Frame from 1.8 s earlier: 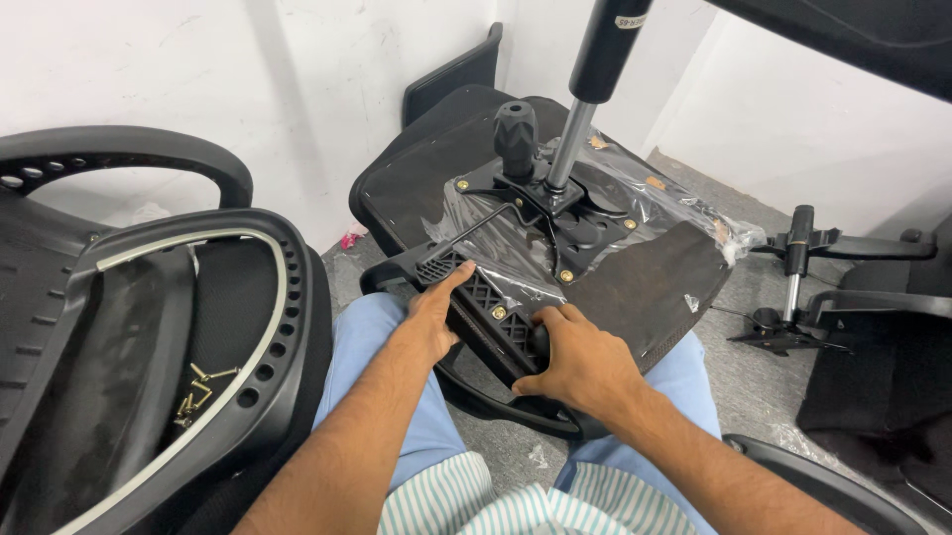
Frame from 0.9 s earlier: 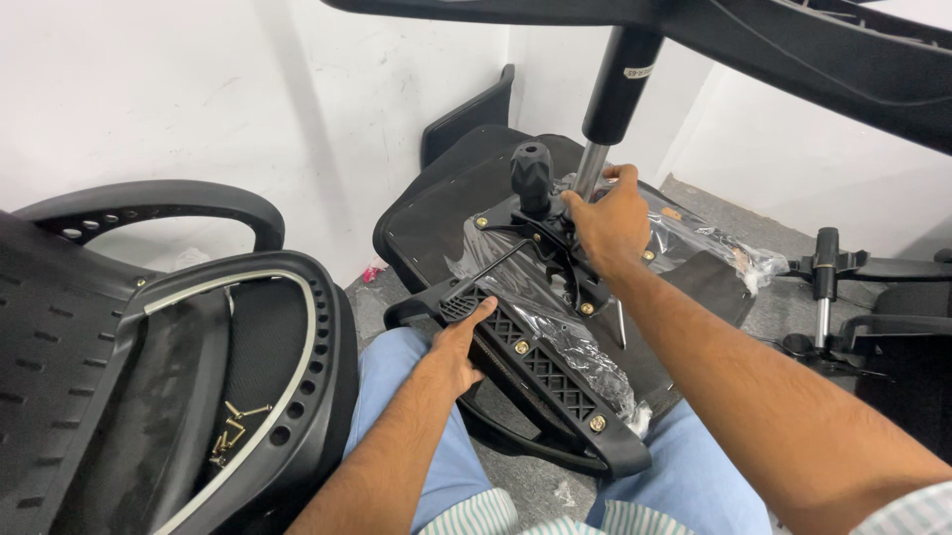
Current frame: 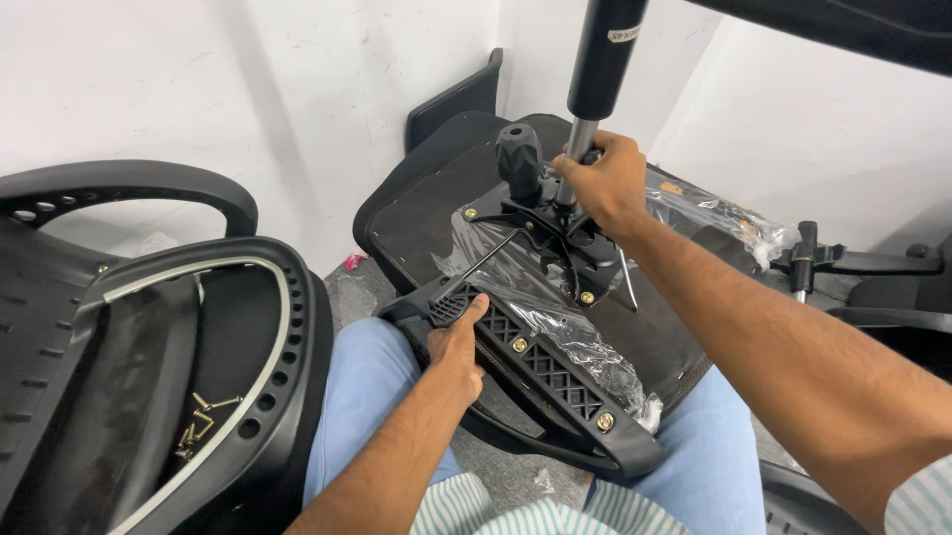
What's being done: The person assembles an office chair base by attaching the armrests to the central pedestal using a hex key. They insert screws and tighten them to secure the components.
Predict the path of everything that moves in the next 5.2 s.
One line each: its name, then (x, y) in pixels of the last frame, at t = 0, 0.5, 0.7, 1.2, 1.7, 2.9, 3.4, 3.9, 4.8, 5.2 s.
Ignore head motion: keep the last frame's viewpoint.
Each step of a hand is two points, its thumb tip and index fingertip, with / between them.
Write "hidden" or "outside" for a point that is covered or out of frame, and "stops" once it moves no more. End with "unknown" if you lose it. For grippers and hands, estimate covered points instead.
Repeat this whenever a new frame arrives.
black office chair seat with gas lift and armrest: (550, 253) (542, 237) (544, 235) (542, 237) (528, 241) (520, 230) (522, 234) (519, 242) (527, 237) (525, 235)
black-handled screwdriver: (616, 250) (626, 230) (632, 220) (604, 211) (583, 209) (583, 207) hidden hidden (696, 400) (692, 394)
left hand: (484, 299)/(472, 307) (504, 295)/(483, 311) (523, 302)/(503, 321) (566, 313)/(550, 335) (574, 329)/(555, 353) (441, 292)/(354, 255) (441, 298)/(347, 255) (415, 277)/(379, 263) (442, 285)/(386, 235) (507, 305)/(541, 288)
right hand: (560, 164)/(568, 154) (561, 150)/(574, 143) (564, 146)/(573, 138) (532, 144)/(537, 135) (513, 145)/(521, 131) (518, 135)/(529, 131) (541, 229)/(564, 231) (627, 343)/(605, 287) (601, 327)/(598, 346) (604, 312)/(599, 336)

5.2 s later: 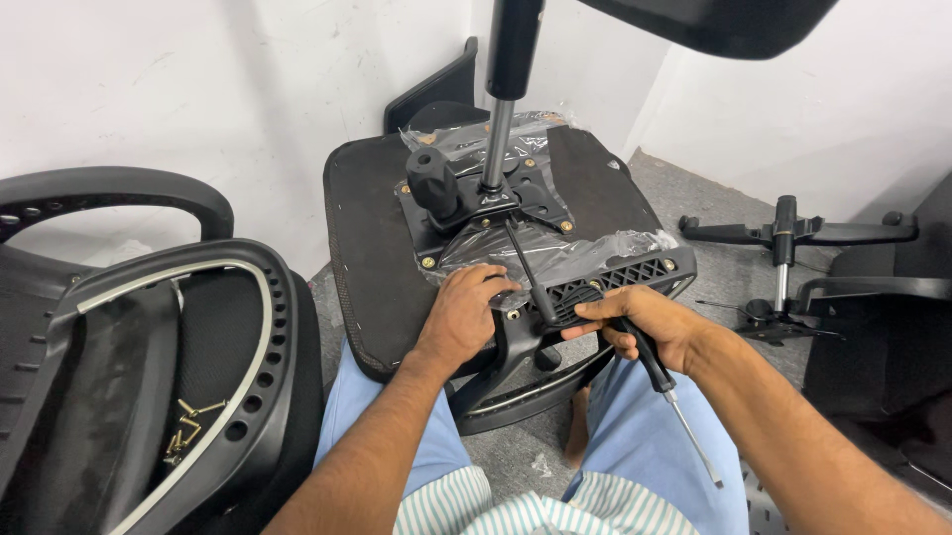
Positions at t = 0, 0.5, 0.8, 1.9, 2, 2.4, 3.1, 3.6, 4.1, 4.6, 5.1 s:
black-handled screwdriver: (665, 386) (658, 381) (653, 375) (666, 378) (663, 382) (662, 374) (620, 290) (488, 251) (417, 276) (368, 293) (370, 295)
left hand: (483, 302)/(516, 285) (489, 314)/(522, 282) (489, 315)/(520, 284) (507, 296)/(515, 282) (502, 286)/(512, 279) (500, 291)/(512, 283) (548, 290)/(547, 265) (484, 274)/(487, 280) (230, 358)/(251, 345) (193, 415)/(199, 393) (197, 402)/(210, 401)
right hand: (579, 307)/(574, 331) (575, 308)/(573, 319) (575, 302)/(577, 313) (582, 308)/(582, 321) (583, 305)/(581, 319) (578, 313)/(590, 327) (578, 217)/(577, 180) (456, 239)/(467, 273) (392, 292)/(406, 291) (352, 311)/(367, 311) (354, 315)/(367, 314)

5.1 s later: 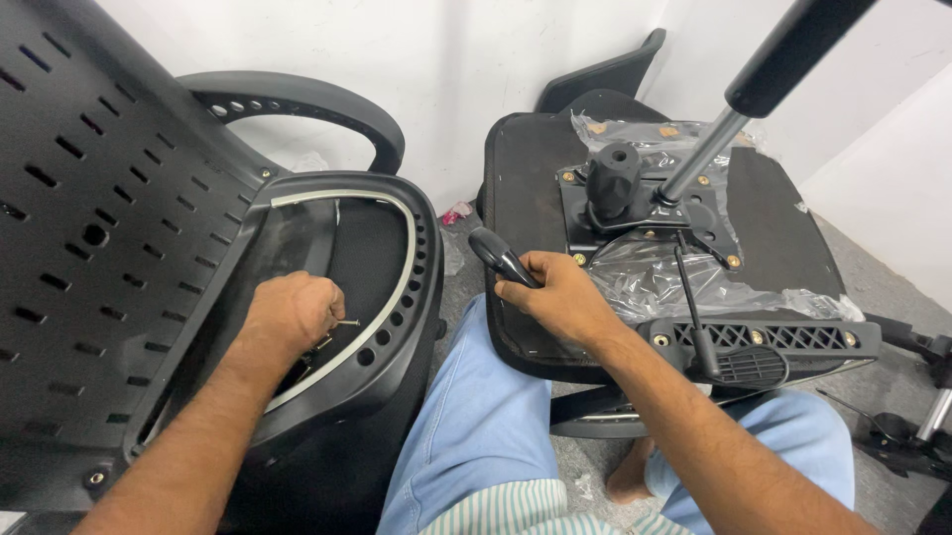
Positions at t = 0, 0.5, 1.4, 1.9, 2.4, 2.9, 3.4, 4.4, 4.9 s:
black-handled screwdriver: (521, 275) (525, 271) (725, 274) (738, 296) (713, 301) (685, 301) (678, 300) (710, 270) (740, 250)
brass screw: hidden hidden (638, 274) (689, 288) (670, 312) (651, 321) (647, 320) (661, 328) (661, 336)
left hand: (327, 316)/(337, 318) (339, 306)/(340, 303) (639, 261)/(639, 252) (690, 282)/(683, 284) (675, 316)/(671, 295) (661, 329)/(658, 320) (667, 340)/(648, 320) (667, 341)/(661, 333) (667, 353)/(665, 333)
right hand: (502, 289)/(510, 291) (505, 284)/(515, 288) (687, 268)/(683, 269) (695, 303)/(694, 290) (692, 323)/(703, 309) (672, 326)/(692, 316) (666, 325)/(677, 314) (697, 269)/(695, 281) (723, 253)/(724, 239)

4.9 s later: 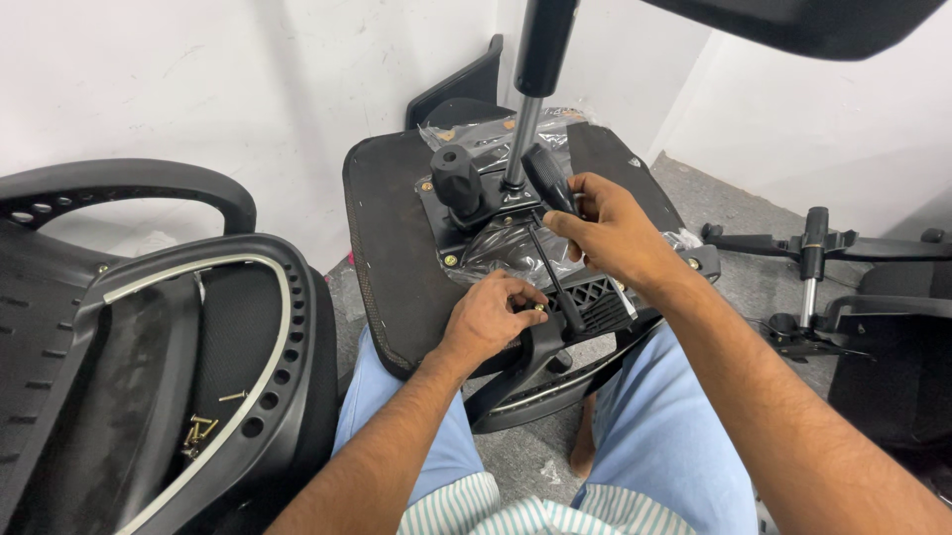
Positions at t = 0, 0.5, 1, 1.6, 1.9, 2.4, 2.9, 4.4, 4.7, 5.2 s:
black-handled screwdriver: (567, 213) (581, 191) (573, 179) (581, 216) (582, 227) (582, 231) (578, 233) (569, 240) stops
right hand: (550, 219)/(553, 205) (561, 195)/(565, 175) (554, 176)/(562, 144) (563, 215)/(617, 125) (569, 226)/(618, 141) (569, 231)/(618, 149) (567, 231)/(612, 154) (556, 240)/(599, 168) (552, 240)/(597, 165) (548, 240)/(594, 166)

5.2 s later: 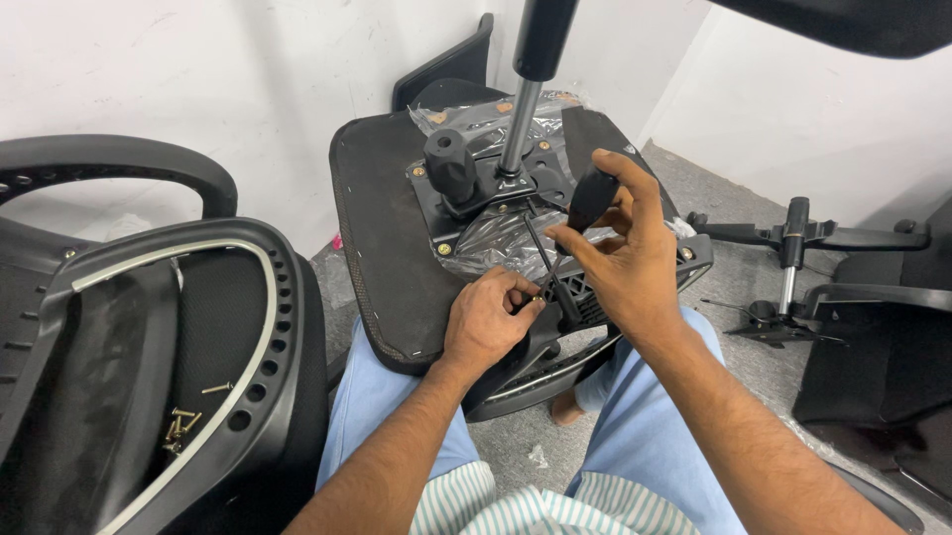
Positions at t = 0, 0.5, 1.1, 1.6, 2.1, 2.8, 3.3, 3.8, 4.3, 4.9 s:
right hand: (550, 233)/(602, 157) (550, 230)/(601, 154) (575, 224)/(584, 161) (543, 230)/(554, 168) (555, 228)/(573, 161) (558, 246)/(562, 177) (562, 241)/(577, 172) (590, 242)/(593, 186) (568, 230)/(588, 169) (585, 228)/(580, 169)

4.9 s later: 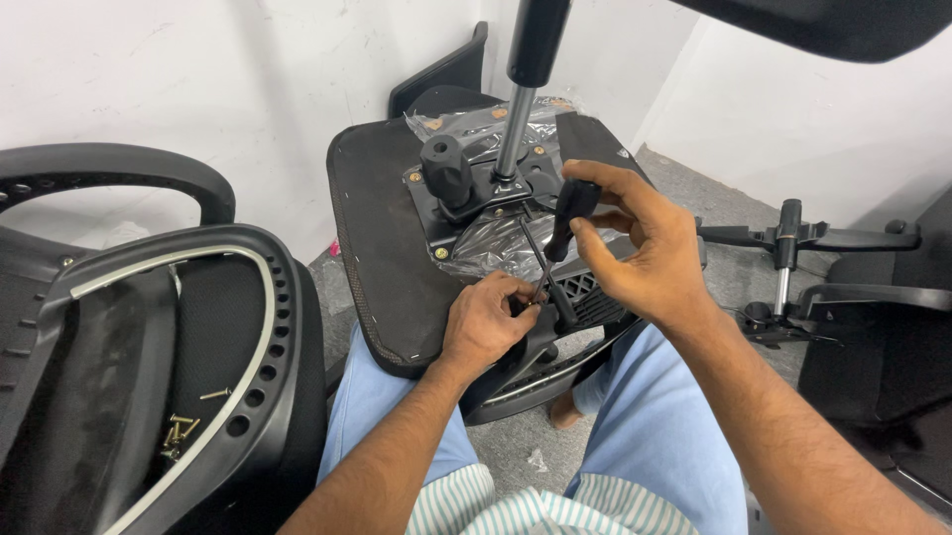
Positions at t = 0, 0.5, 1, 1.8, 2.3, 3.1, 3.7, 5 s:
black-handled screwdriver: (561, 244) (554, 244) (552, 242) (555, 249) (553, 251) (547, 246) (558, 245) (609, 270)
left hand: (539, 312)/(534, 298) (539, 311)/(537, 297) (541, 314)/(535, 290) (546, 321)/(538, 290) (545, 313)/(540, 294) (539, 309)/(534, 294) (539, 310)/(538, 294) (511, 279)/(518, 271)
right hand: (577, 226)/(572, 168) (558, 229)/(561, 171) (547, 240)/(551, 171) (564, 243)/(562, 176) (547, 252)/(557, 184) (531, 242)/(531, 181) (560, 229)/(571, 172) (564, 278)/(587, 263)

